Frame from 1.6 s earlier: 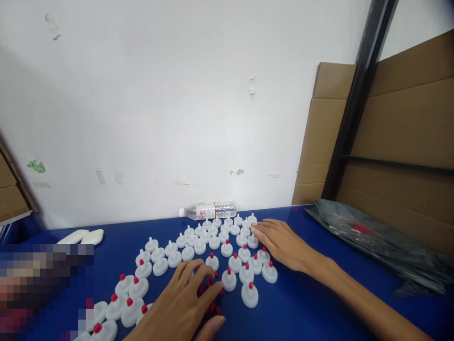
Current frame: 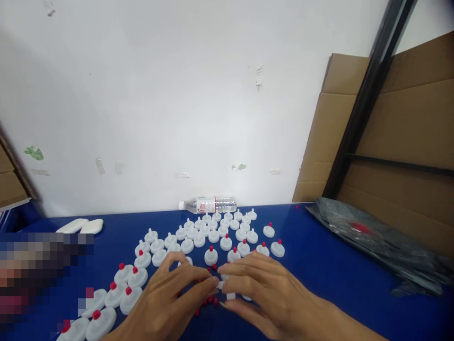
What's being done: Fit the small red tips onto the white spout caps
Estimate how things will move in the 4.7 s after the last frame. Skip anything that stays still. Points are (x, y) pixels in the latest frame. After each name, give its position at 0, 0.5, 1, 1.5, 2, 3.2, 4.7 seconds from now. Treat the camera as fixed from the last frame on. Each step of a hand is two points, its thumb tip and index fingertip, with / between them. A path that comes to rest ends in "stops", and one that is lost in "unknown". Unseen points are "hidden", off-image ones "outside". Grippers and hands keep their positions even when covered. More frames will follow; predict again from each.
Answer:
white spout cap: (228, 287) (227, 292) (225, 295) (224, 296) (247, 226) (258, 222) (259, 222)
white spout cap: (174, 249) (174, 249) (174, 249) (174, 249) hidden (172, 247) (231, 275)
small red tip: hidden (212, 294) (211, 296) (231, 249) (246, 214) hidden (260, 215)
left hand: (200, 282)/(219, 284) (207, 287)/(213, 303) (207, 290)/(208, 311) (211, 299)/(210, 318) (180, 244)/(177, 255) (175, 240)/(173, 245) (201, 278)/(211, 272)
right hand: (230, 305)/(222, 289) (230, 311)/(227, 315) (227, 316)/(223, 317) (227, 312)/(221, 318) (256, 234)/(241, 222) (259, 219)/(254, 217) (229, 291)/(223, 267)

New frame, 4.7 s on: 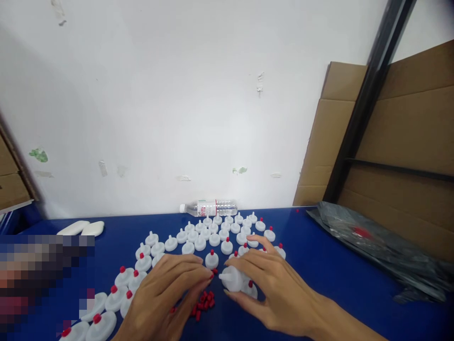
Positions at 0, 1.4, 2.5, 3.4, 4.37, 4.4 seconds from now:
white spout cap: (233, 278) (230, 285) (278, 228) stops
white spout cap: (158, 260) (158, 260) (158, 261) (233, 282) (241, 275) (240, 275)
small red tip: hidden (217, 288) hidden (279, 224) stops
left hand: (203, 282)/(213, 275) (208, 287)/(218, 300) (164, 246)/(161, 254) (209, 284)/(222, 273) (203, 277)/(217, 283) (204, 278)/(216, 284)
right hand: (231, 295)/(225, 270) (227, 299)/(218, 280) (272, 228)/(274, 222) (232, 296)/(224, 274) (238, 285)/(230, 266) (238, 285)/(230, 266)

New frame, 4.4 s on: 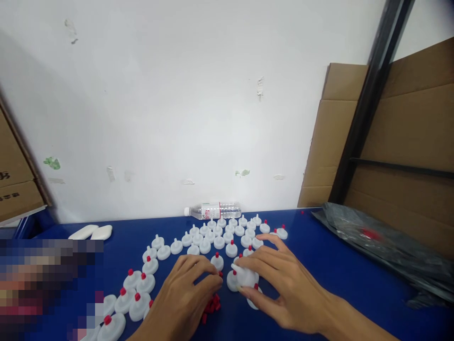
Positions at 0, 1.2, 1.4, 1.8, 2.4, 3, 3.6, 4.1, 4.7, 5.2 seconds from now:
white spout cap: (245, 277) (246, 276) (247, 274) (246, 275) (238, 278) (236, 286) (260, 240) (274, 236) hidden hidden
white spout cap: (257, 242) (257, 242) (257, 242) (257, 242) (257, 242) (257, 242) hidden hidden (256, 243) (253, 259)
small red tip: hidden hidden hidden hidden hidden (221, 284) (256, 243) (270, 225) hidden hidden
left hand: (209, 280)/(222, 286) (207, 280)/(219, 285) (194, 276)/(215, 278) (201, 279)/(216, 291) (209, 278)/(226, 273) (212, 285)/(228, 288) outside outside (201, 304)/(228, 298) (191, 288)/(219, 277)
right hand: (244, 287)/(235, 268) (243, 288)/(236, 267) (244, 286)/(235, 265) (243, 285)/(234, 266) (241, 290)/(231, 266) (237, 303)/(229, 275) (259, 245)/(254, 242) (269, 227)/(271, 229) (258, 241)/(254, 246) (249, 267)/(243, 256)

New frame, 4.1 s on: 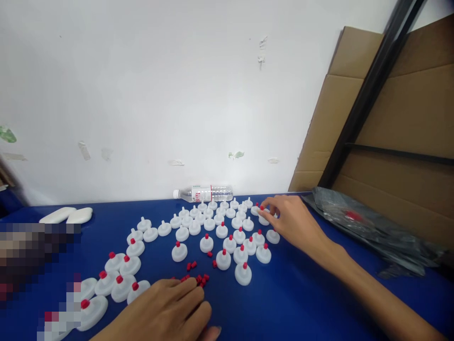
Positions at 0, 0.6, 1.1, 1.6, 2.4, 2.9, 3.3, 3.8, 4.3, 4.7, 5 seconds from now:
white spout cap: (265, 218) hidden hidden (257, 226) stops
white spout cap: hidden (246, 225) (243, 241) (219, 285) (225, 286) (224, 290) (244, 229) (245, 225) hidden hidden hidden
small red tip: (262, 207) hidden hidden (259, 219) stops
small red tip: hidden hidden hidden hidden (207, 284) (227, 239) (237, 217) (247, 218) hidden hidden hidden
left hand: (213, 322)/(199, 328) (185, 287)/(215, 279) (175, 271)/(206, 259) (188, 280)/(211, 271) (193, 289)/(210, 281) (192, 288)/(213, 287) (177, 258)/(192, 254) (183, 252)/(191, 255) (189, 251)/(191, 258) (188, 255)/(190, 264) (188, 249)/(193, 252)
right hand: (260, 209)/(262, 211) (248, 223)/(243, 228) (238, 248)/(232, 238) (223, 295)/(224, 302) (222, 294)/(225, 306) (222, 291)/(228, 312) (241, 240)/(235, 232) (243, 232)/(237, 229) (245, 223)/(233, 220) (241, 229)/(230, 224) (241, 227)/(235, 220)

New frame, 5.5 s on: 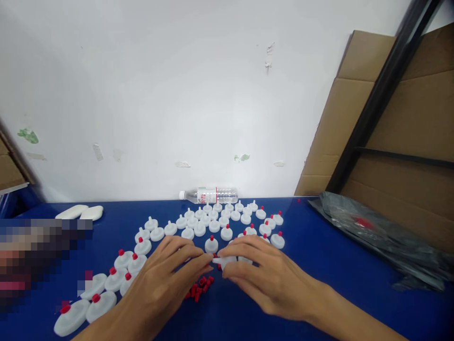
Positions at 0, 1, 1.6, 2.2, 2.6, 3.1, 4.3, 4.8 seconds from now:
white spout cap: (227, 262) (226, 279) (225, 292) (223, 275) (246, 228) (237, 226) stops
white spout cap: (245, 219) (245, 219) (245, 219) (245, 219) hidden hidden (225, 261) (223, 270)
small red tip: hidden (209, 277) hidden hidden (241, 217) hidden (238, 219) (238, 219)
small red tip: hidden hidden hidden hidden hidden hidden (211, 256) (211, 266)
left hand: (197, 265)/(216, 260) (207, 273)/(212, 288) (206, 290)/(219, 298) (208, 274)/(205, 292) (185, 249)/(196, 257) (195, 257)/(195, 265) (204, 257)/(211, 260) (204, 266)/(216, 266)
right hand: (234, 273)/(223, 274) (242, 285)/(233, 305) (241, 321)/(230, 325) (232, 290)/(217, 302) (245, 230)/(234, 220) (244, 230)/(234, 225) (225, 271)/(227, 272) (222, 286)/(227, 292)

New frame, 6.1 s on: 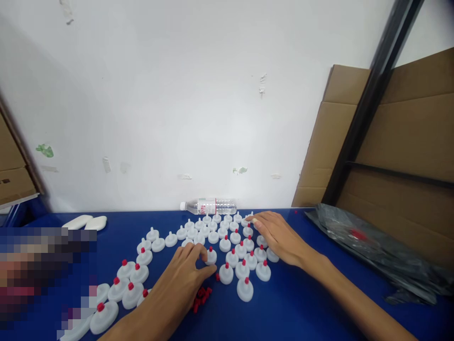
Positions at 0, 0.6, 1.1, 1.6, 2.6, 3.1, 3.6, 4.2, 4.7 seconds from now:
white spout cap: hidden hidden (245, 224) (253, 228) (237, 272) (238, 263) (242, 273) (244, 265) (238, 265)
left hand: (197, 269)/(217, 271) (202, 261)/(211, 270) (196, 257)/(212, 257) (199, 258)/(207, 258) (196, 266)/(209, 266) (188, 248)/(197, 251) (209, 247)/(212, 239) (204, 233)/(205, 236) (214, 270)/(229, 265)
right hand: (256, 222)/(245, 223) (250, 225)/(242, 220) (243, 226)/(239, 221) (250, 236)/(248, 223) (231, 281)/(227, 267) (234, 271)/(230, 259) (235, 280)/(233, 270) (239, 272)/(236, 265) (234, 274)/(230, 258)

